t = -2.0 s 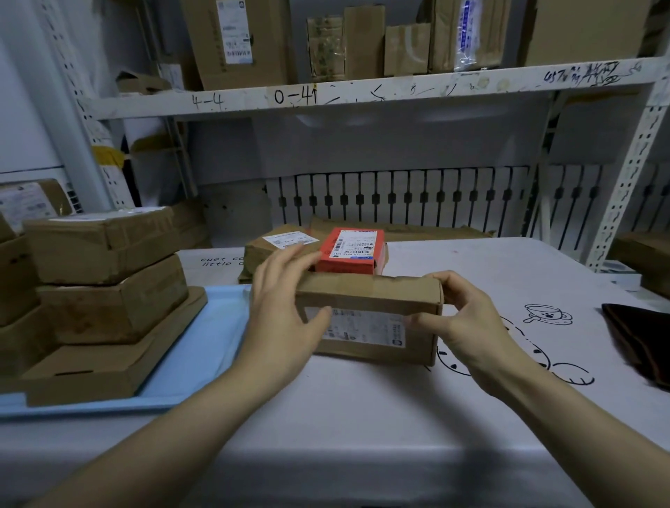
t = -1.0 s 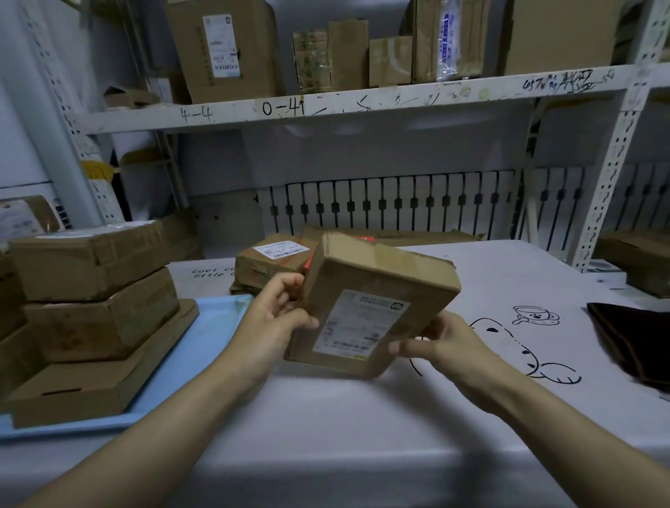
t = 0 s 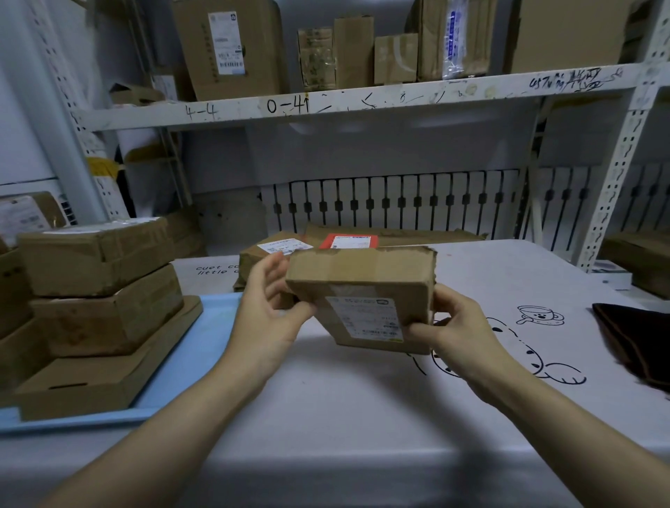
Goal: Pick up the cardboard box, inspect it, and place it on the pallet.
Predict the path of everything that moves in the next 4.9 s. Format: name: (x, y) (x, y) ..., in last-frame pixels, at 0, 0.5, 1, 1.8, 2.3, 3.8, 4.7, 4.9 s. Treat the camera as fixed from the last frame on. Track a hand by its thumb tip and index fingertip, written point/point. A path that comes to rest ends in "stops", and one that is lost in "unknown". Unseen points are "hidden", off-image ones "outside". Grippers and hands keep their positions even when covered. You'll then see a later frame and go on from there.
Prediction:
flat brown cardboard box with white label: (364, 296) (365, 304) (361, 318) (358, 319) (358, 308) (340, 337) (309, 281) (263, 249)
left hand: (317, 303)/(290, 250) (338, 323)/(352, 266) (296, 332)/(304, 291) (323, 326)/(327, 270) (308, 335)/(315, 299) (285, 316)/(287, 322) (184, 265)/(260, 263) (117, 223)/(207, 220)
right hand: (408, 334)/(399, 308) (395, 329)/(399, 302) (409, 334)/(426, 289) (396, 338)/(403, 305) (401, 330)/(424, 270) (397, 341)/(396, 308) (334, 260)/(324, 272) (285, 218)/(276, 229)

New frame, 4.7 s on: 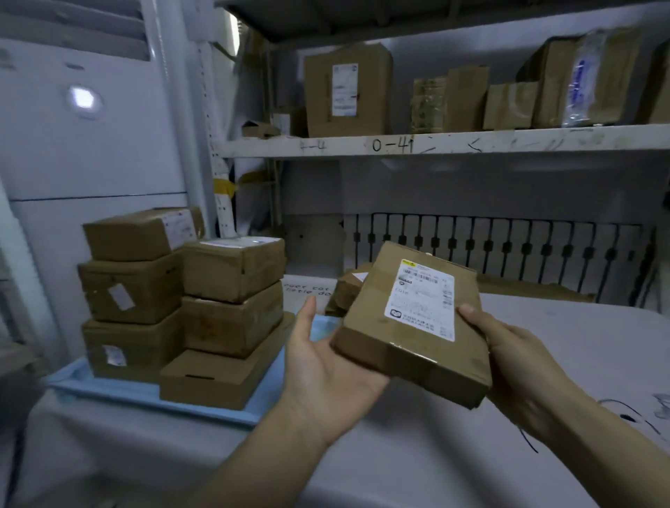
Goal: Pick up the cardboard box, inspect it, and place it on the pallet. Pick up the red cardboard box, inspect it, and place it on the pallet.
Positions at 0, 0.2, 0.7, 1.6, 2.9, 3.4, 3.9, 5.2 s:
flat brown cardboard box with white label: (417, 322) (382, 285) (261, 225) (247, 243) (229, 231) stops
red cardboard box: (447, 294) (447, 294) (447, 294) (447, 294) (448, 315) (494, 363) (509, 412) (484, 392)
left hand: (321, 291)/(384, 299) (278, 248)/(346, 253) (157, 184)/(182, 197) (181, 203)/(166, 194) (414, 305)/(409, 329) (461, 338)/(471, 371) (500, 460)/(468, 381) (486, 444)/(430, 314)
right hand: (459, 308)/(442, 317) (416, 260)/(401, 268) (276, 203)/(274, 210) (272, 212)/(258, 240) (462, 306)/(459, 323) (536, 379)/(501, 378) (568, 463)/(518, 395) (543, 457)/(522, 378)

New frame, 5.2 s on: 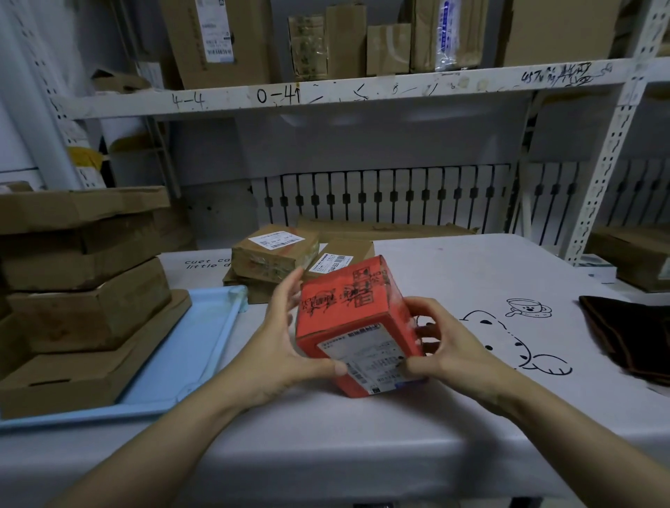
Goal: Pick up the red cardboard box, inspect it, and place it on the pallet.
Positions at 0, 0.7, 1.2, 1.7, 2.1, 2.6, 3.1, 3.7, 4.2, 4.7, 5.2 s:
red cardboard box: (358, 327) (354, 338) (355, 335) (359, 325) (361, 319) (352, 316) (352, 317) (352, 317) (350, 317) (352, 314) (342, 314)
left hand: (352, 373)/(306, 264) (328, 373)/(310, 288) (327, 376)/(309, 291) (359, 376)/(348, 274) (344, 372)/(318, 276) (336, 375)/(317, 281) (352, 371)/(324, 250) (330, 370)/(305, 275) (329, 370)/(304, 275) (343, 366)/(332, 267) (330, 366)/(304, 274)
right hand: (407, 370)/(393, 307) (386, 371)/(398, 273) (398, 380)/(388, 307) (383, 374)/(373, 281) (377, 375)/(385, 277) (378, 370)/(378, 287) (380, 364)/(374, 279) (379, 360)/(390, 269) (382, 358)/(390, 280) (366, 356)/(363, 265) (363, 350)/(372, 265)

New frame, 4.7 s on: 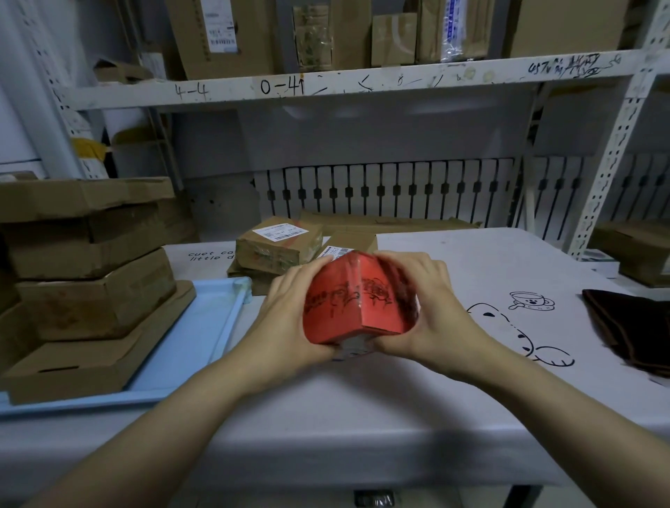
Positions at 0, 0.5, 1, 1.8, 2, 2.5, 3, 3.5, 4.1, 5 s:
red cardboard box: (358, 303) (348, 303) (347, 314) (344, 303) (357, 303) (377, 288) (377, 277) (334, 252) (283, 197) outside
left hand: (348, 355)/(338, 257) (335, 354)/(309, 264) (340, 350)/(314, 281) (328, 272)/(342, 295) (316, 252)/(334, 274) (329, 298)/(314, 282) (326, 281)/(305, 259) (297, 231)/(309, 236) (180, 187)/(228, 194) outside
right hand: (371, 344)/(368, 255) (368, 339)/(377, 256) (369, 323)/(372, 270) (339, 298)/(372, 262) (361, 286)/(348, 296) (418, 275)/(360, 278) (414, 266)/(357, 268) (365, 243)/(353, 238) (296, 179)/(273, 186) outside

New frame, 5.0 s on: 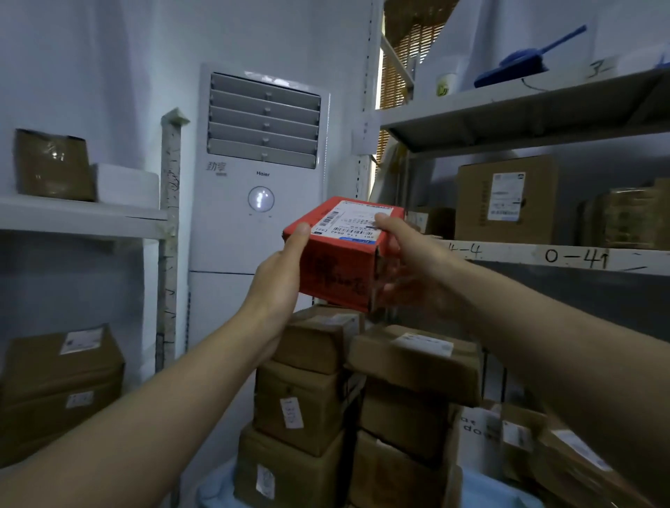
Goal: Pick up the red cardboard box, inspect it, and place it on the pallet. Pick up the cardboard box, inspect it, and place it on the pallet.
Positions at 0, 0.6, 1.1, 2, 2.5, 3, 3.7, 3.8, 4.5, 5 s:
red cardboard box: (343, 251) (310, 295) (320, 294) (532, 374) stops
small brown box with green-printed tape: (586, 466) (586, 466) (586, 466) (586, 466) (599, 473) outside outside outside outside outside
left hand: (302, 220)/(313, 235) (278, 264)/(301, 290) (282, 261)/(305, 289) outside/(630, 505) (571, 438)/(556, 451) (628, 488)/(627, 499) outside outside outside outside
right hand: (378, 218)/(367, 246) (328, 261)/(329, 296) (344, 251)/(345, 286) outside (652, 489)/outside outside outside outside outside unknown

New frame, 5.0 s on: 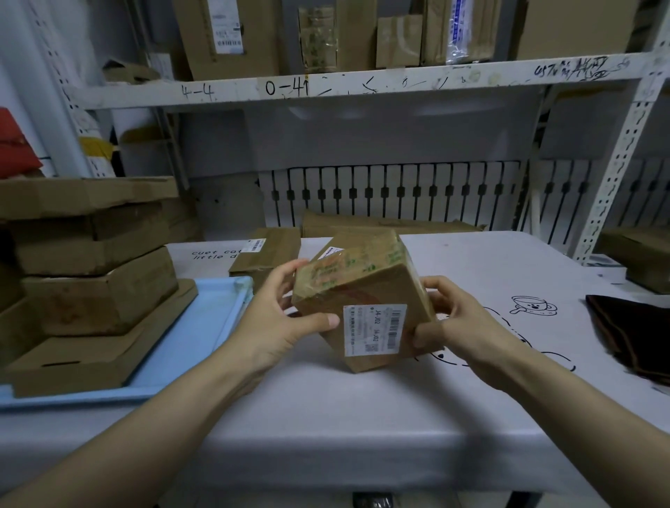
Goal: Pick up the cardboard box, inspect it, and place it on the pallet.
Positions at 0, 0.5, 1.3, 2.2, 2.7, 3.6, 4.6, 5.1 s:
small brown box with green-printed tape: (364, 302) (364, 305) (356, 310) (368, 288) (360, 294) (360, 298) (352, 311) (362, 300)
left hand: (341, 329)/(315, 264) (332, 330)/(317, 266) (322, 348)/(308, 293) (337, 324)/(329, 265) (322, 340)/(317, 275) (343, 334)/(328, 257) (318, 345)/(308, 293) (340, 336)/(341, 264)
right hand: (421, 346)/(400, 294) (405, 325)/(397, 264) (403, 346)/(393, 291) (393, 318)/(420, 244) (389, 333)/(397, 282) (387, 329)/(390, 274) (391, 337)/(400, 290) (380, 334)/(392, 277)

